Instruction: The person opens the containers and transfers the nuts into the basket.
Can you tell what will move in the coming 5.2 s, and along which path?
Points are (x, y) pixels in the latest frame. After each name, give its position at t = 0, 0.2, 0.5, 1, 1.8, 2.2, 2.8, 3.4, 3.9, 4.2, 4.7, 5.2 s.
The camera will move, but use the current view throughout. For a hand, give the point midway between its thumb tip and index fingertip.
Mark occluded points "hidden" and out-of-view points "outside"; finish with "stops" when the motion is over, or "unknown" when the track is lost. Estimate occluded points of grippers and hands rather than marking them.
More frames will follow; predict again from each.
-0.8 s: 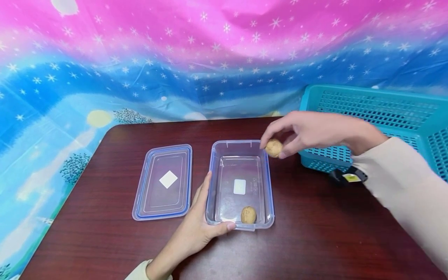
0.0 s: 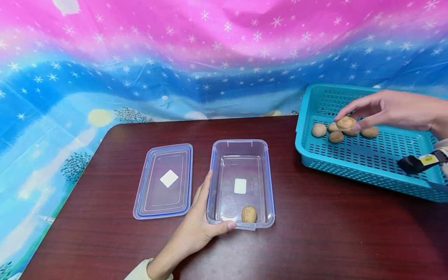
tan walnut: (346, 124) (354, 129) (356, 134) (353, 140) (349, 146) stops
right hand: (349, 122) (355, 126) (355, 132) (352, 137) (353, 139) (357, 134) (358, 117) (321, 134) (288, 156) (271, 167) (249, 187) (240, 204)

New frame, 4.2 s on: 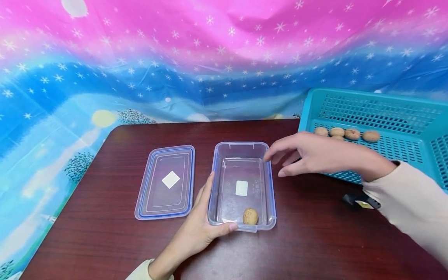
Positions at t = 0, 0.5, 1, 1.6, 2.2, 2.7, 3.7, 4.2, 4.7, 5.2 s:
tan walnut: (250, 217) (250, 217) (250, 217) (250, 217) (244, 217) (242, 217) (246, 199) (279, 170) (340, 136) (366, 133)
right hand: (273, 169) (251, 189) (241, 205) (243, 217) (247, 220) (246, 220) (249, 201) (279, 172) (343, 131) (367, 130)

